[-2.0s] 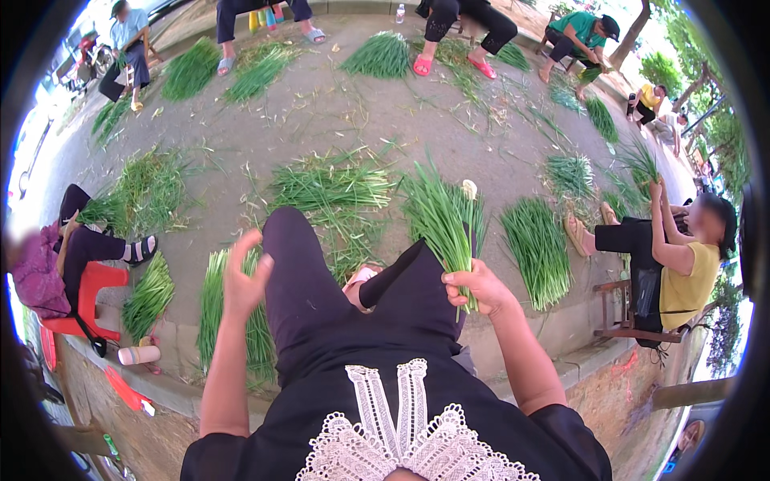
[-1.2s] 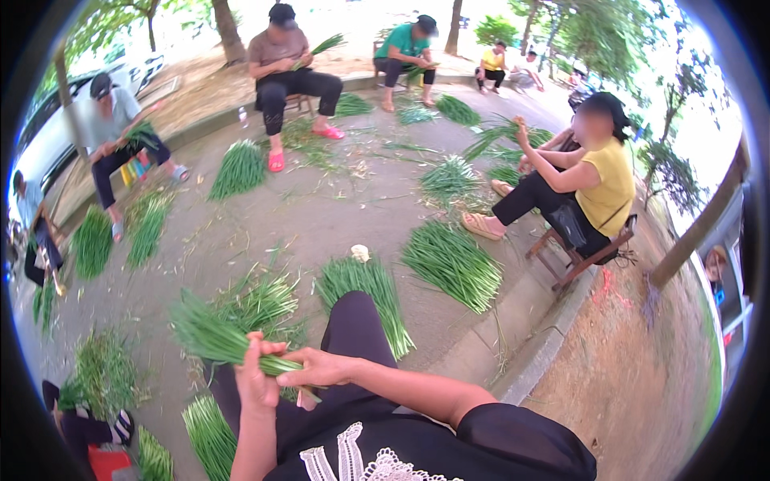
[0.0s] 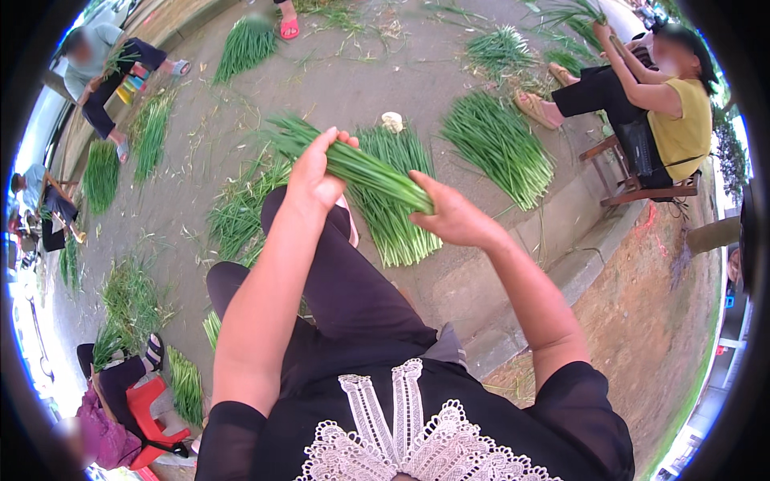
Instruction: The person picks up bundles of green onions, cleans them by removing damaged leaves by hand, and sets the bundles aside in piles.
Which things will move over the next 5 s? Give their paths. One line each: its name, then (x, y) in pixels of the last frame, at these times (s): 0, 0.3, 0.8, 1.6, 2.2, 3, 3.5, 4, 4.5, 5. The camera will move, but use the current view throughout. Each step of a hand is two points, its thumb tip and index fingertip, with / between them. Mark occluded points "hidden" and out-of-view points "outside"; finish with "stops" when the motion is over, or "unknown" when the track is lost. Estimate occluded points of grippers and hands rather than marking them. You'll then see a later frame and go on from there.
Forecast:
bundle of green onions: (355, 166) (350, 108) (416, 186) (413, 191) hidden hidden hidden hidden hidden hidden
left hand: (333, 131)/(339, 134) (318, 63)/(327, 72) (218, 220)/(220, 220) (194, 247)/(200, 245) (188, 250)/(194, 247) (182, 255)/(187, 251) (183, 263)/(187, 263) (196, 257)/(199, 259) (201, 268)/(205, 267) (185, 221)/(189, 216)
right hand: (415, 212)/(414, 168) (413, 173)/(411, 144) (427, 236)/(429, 228) (417, 251)/(428, 235) (437, 236)/(435, 248) (452, 264)/(438, 274) (448, 244)/(449, 237) (441, 247)/(440, 241) (458, 296)/(456, 296) (370, 100)/(371, 99)

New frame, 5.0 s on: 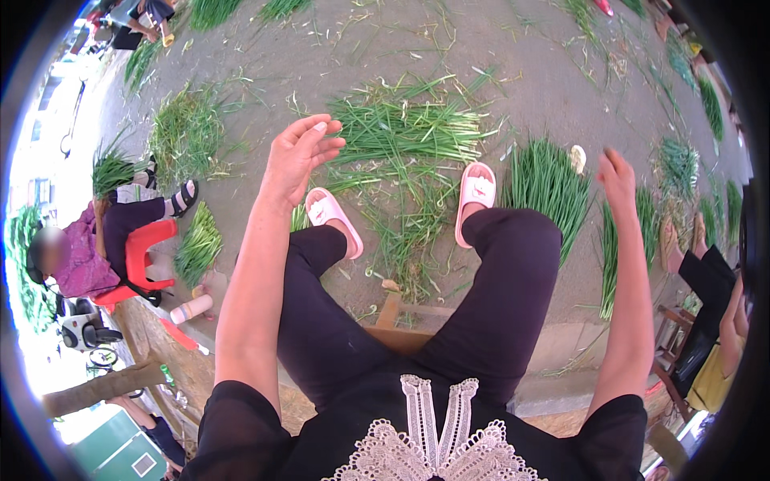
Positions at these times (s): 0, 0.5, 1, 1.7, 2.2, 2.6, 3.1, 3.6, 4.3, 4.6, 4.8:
bundle of green onions: hidden hidden hidden hidden (419, 134) (419, 134) (419, 134) (419, 134) (414, 130) (411, 121) (423, 68)
few loose green onion stalks: (367, 179) (367, 179) (354, 182) (390, 121) (391, 129) (391, 129) (391, 129) (391, 129) hidden hidden hidden
left hand: (321, 125)/(328, 119) (251, 126)/(257, 118) (200, 171)/(206, 156) (234, 148)/(241, 137) (263, 137)/(271, 127) (268, 132)/(279, 121) (284, 130)/(295, 119) (298, 124)/(307, 114) (301, 111)/(309, 105) (290, 117)/(298, 110) (292, 126)/(299, 117)
right hand: (605, 156)/(602, 151) (400, 149)/(398, 144) (379, 188)/(373, 176) (417, 140)/(422, 137) (465, 163)/(468, 146) (458, 170)/(457, 149) (455, 171)/(452, 146) (459, 171)/(460, 164) (465, 145)/(465, 140) (488, 120)/(484, 113) (516, 105)/(516, 93)

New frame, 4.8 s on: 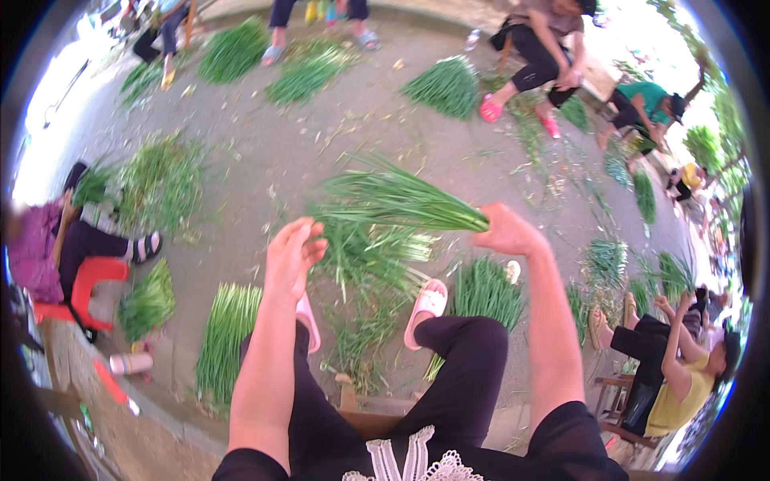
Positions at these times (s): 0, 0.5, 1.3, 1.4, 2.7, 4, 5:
bundle of green onions: (409, 202) (330, 231) (260, 222) (259, 222) (314, 201) (335, 197) (329, 199)
left hand: (306, 229)/(310, 222) (380, 270)/(382, 264) (287, 202)/(289, 192) (283, 201)/(284, 189) (355, 210)/(355, 213) (367, 205)/(375, 204) (361, 203)/(368, 206)
right hand: (476, 238)/(475, 228) (359, 287)/(363, 277) (360, 247)/(349, 253) (355, 249)/(341, 259) (431, 220)/(417, 223) (433, 203)/(423, 204) (395, 227)/(398, 222)

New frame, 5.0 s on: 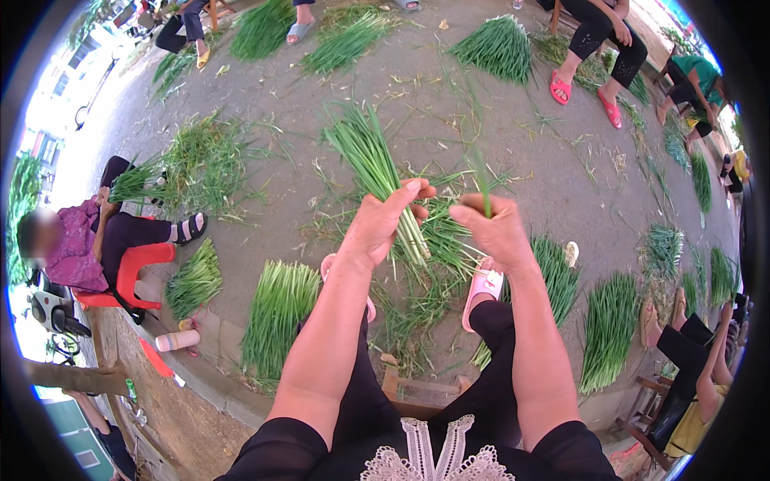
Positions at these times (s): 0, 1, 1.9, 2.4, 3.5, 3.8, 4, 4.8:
bundle of green onions: (379, 174) (358, 174) (367, 191) (364, 181) (425, 171) (416, 182) (407, 182) (388, 177)
small bunch of green onions: (482, 186) (454, 184) (409, 194) (630, 217) (449, 166) (468, 162) (486, 149) (537, 177)
left hand: (413, 183)/(423, 185) (399, 171)/(401, 176) (366, 165)/(373, 166) (385, 178)/(389, 184) (453, 231)/(450, 223) (450, 219)/(449, 213) (444, 217)/(446, 214) (422, 197)/(418, 199)
right hand: (453, 212)/(457, 205) (455, 233)/(451, 223) (415, 240)/(417, 236) (615, 210)/(605, 208) (435, 213)/(434, 217) (452, 200)/(450, 210) (470, 190)/(466, 198) (534, 170)/(525, 181)

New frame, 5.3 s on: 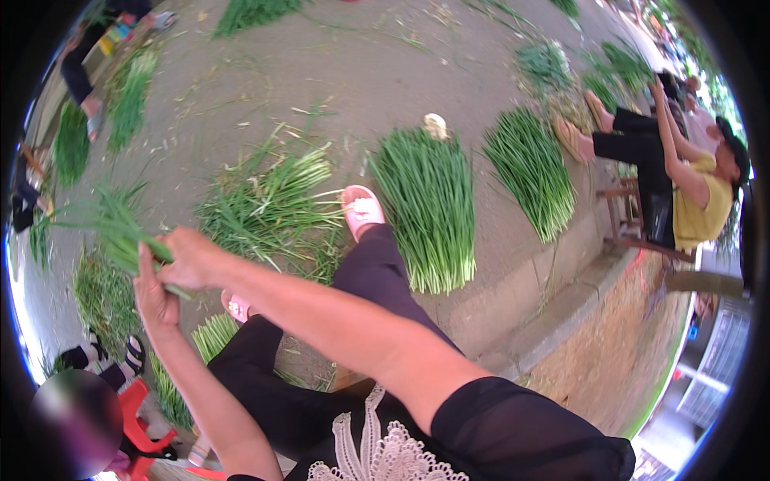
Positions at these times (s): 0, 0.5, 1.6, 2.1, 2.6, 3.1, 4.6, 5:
bundle of green onions: (126, 238) (148, 237) (146, 219) (160, 217) (154, 234) (152, 226) (146, 223) (178, 199)
small bunch of green onions: (150, 243) (167, 235) (172, 183) (184, 182) (196, 158) (238, 148) (322, 73) (201, 156)
left hand: (142, 245)/(156, 237) (153, 238)/(170, 228) (187, 223)/(190, 220) (188, 225)/(190, 216) (175, 226)/(175, 215) (171, 219)/(176, 209) (178, 225)/(179, 227) (206, 222)/(212, 216)
right hand: (167, 275)/(161, 257) (172, 263)/(172, 259) (202, 223)/(193, 213) (200, 224)/(203, 217) (212, 206)/(220, 199) (227, 173)/(236, 165) (297, 81)/(295, 88) (197, 200)/(208, 196)

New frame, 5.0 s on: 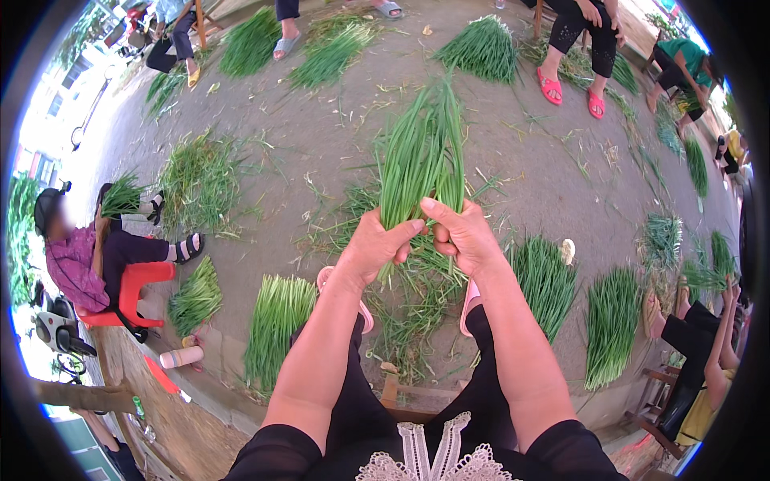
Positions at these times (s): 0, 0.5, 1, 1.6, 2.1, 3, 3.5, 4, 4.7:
bundle of green onions: (403, 186) (372, 183) (321, 182) (390, 197) (374, 213) (307, 192) (397, 203) (374, 190) (367, 203)
small bunch of green onions: (451, 174) (468, 170) (558, 178) (499, 176) (434, 210) (459, 195) (449, 191) (475, 183) (423, 188)
left hand: (420, 223)/(419, 220) (396, 203)/(399, 199) (351, 196)/(352, 193) (408, 231)/(406, 235) (394, 212)/(395, 208) (345, 203)/(331, 187) (423, 247)/(420, 219) (384, 205)/(398, 201) (402, 210)/(410, 205)
right hand: (428, 203)/(430, 205) (441, 197)/(445, 195) (533, 185)/(536, 182) (481, 193)/(479, 187) (420, 253)/(420, 246) (445, 235)/(461, 221) (430, 202)/(421, 216) (457, 192)/(454, 193) (409, 233)/(414, 228)

